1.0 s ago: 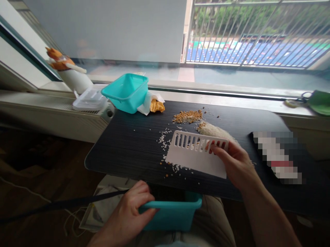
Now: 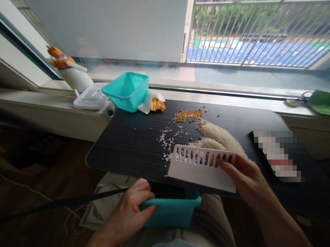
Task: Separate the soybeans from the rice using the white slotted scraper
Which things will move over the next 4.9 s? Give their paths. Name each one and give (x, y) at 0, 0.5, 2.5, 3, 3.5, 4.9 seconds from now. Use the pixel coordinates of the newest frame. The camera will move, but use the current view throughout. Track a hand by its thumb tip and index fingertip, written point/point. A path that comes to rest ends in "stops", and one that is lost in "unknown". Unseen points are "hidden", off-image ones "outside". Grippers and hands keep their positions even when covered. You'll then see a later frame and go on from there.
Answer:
white slotted scraper: (202, 167) (233, 158) (232, 157) (231, 162) (224, 158) (218, 155)
teal plastic container: (171, 204) (177, 209) hidden hidden (187, 205) (187, 207)
left hand: (151, 201)/(154, 210) (156, 206)/(160, 214) unknown
right hand: (215, 159)/(213, 161) (248, 154)/(246, 153) (253, 151)/(244, 153) (252, 156)/(245, 158) (243, 151)/(236, 154) (238, 150)/(232, 151)

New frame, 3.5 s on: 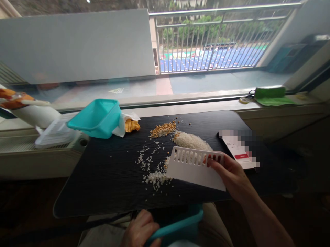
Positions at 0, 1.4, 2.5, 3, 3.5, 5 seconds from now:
white slotted scraper: (196, 167) (189, 167) (192, 160) (191, 160) (191, 162) (185, 159)
right hand: (207, 158)/(205, 160) (202, 159)/(201, 160) (202, 151)/(201, 153) (200, 152)/(201, 153) (201, 152)/(202, 154) (194, 148)/(198, 153)

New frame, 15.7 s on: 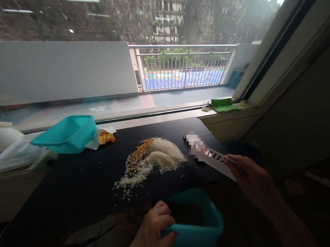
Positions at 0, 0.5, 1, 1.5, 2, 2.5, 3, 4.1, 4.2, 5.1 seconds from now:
white slotted scraper: (217, 163) (218, 167) (220, 171) (203, 185) (167, 165) (150, 166) (152, 169) (149, 171) (150, 169) (148, 177)
teal plastic container: (191, 218) (196, 218) (196, 219) (186, 223) (158, 225) (141, 229) (140, 230) (134, 233) stops
left hand: (171, 233)/(173, 237) (176, 230)/(180, 236) (176, 230)/(179, 236) (163, 236)/(168, 244) (138, 241)/outside (119, 243)/outside (119, 241)/outside outside stops
right hand: (228, 162)/(222, 158) (233, 163)/(227, 159) (235, 167)/(229, 164) (219, 178)/(213, 178) (179, 158)/(176, 158) (158, 155)/(156, 156) (159, 157)/(158, 157) (155, 158)/(157, 157) (156, 158)/(157, 156) (154, 164)/(155, 164)

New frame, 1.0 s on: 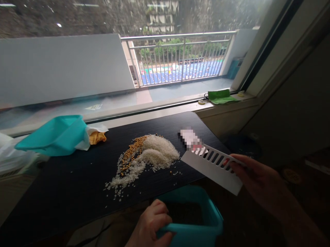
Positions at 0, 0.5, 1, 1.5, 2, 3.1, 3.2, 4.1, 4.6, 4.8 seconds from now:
white slotted scraper: (213, 168) (195, 184) (158, 164) (140, 165) (143, 168) (140, 171) (140, 169) (139, 177) (124, 195) (127, 194)
teal plastic container: (190, 217) (178, 222) (150, 225) (134, 230) (132, 230) (125, 234) (125, 234) (125, 235) (124, 237) (121, 240)
left hand: (169, 229)/(172, 235) (155, 236)/(159, 244) (130, 242)/outside (111, 245)/outside (111, 243)/outside outside outside outside outside outside
right hand: (228, 163)/(223, 160) (211, 176)/(205, 176) (170, 156)/(168, 156) (148, 154)/(147, 155) (150, 156)/(150, 156) (145, 158)/(148, 156) (146, 158)/(149, 155) (144, 164)/(146, 163) (136, 183)/(136, 183) (139, 182)/(139, 181)

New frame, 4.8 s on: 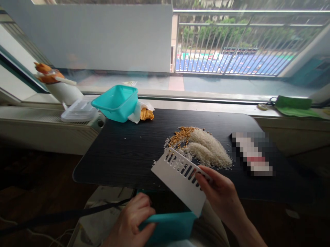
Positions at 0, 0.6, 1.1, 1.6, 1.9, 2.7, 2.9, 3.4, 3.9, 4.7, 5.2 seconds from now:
white slotted scraper: (180, 180) (215, 160) (206, 146) (204, 153) (207, 157) (207, 162) (207, 157) (209, 164) (200, 180) (202, 152) (208, 159)
teal plastic container: (167, 216) (176, 214) (179, 213) (178, 213) (178, 213) (178, 213) (178, 213) (178, 213) (172, 213) (174, 212) (176, 213)
pile of white rice: (205, 149) (205, 149) (205, 149) (206, 139) (206, 141) (205, 141) (206, 137) (205, 140) (205, 148) (205, 148) (205, 138)
left hand: (151, 214)/(154, 225) (158, 212)/(162, 222) (161, 212)/(163, 222) (160, 212)/(162, 221) (161, 212)/(162, 221) (161, 211)/(163, 222) (160, 212)/(162, 222) (160, 211)/(163, 221) (153, 214)/(157, 223) (155, 213)/(159, 222) (157, 212)/(160, 221)
right hand: (196, 174)/(192, 172) (230, 158)/(229, 154) (222, 146)/(216, 143) (220, 156)/(215, 152) (226, 161)/(221, 157) (225, 160)/(220, 158) (224, 156)/(219, 154) (226, 162)/(222, 160) (217, 175)/(211, 174) (216, 149)/(211, 148) (224, 156)/(220, 154)

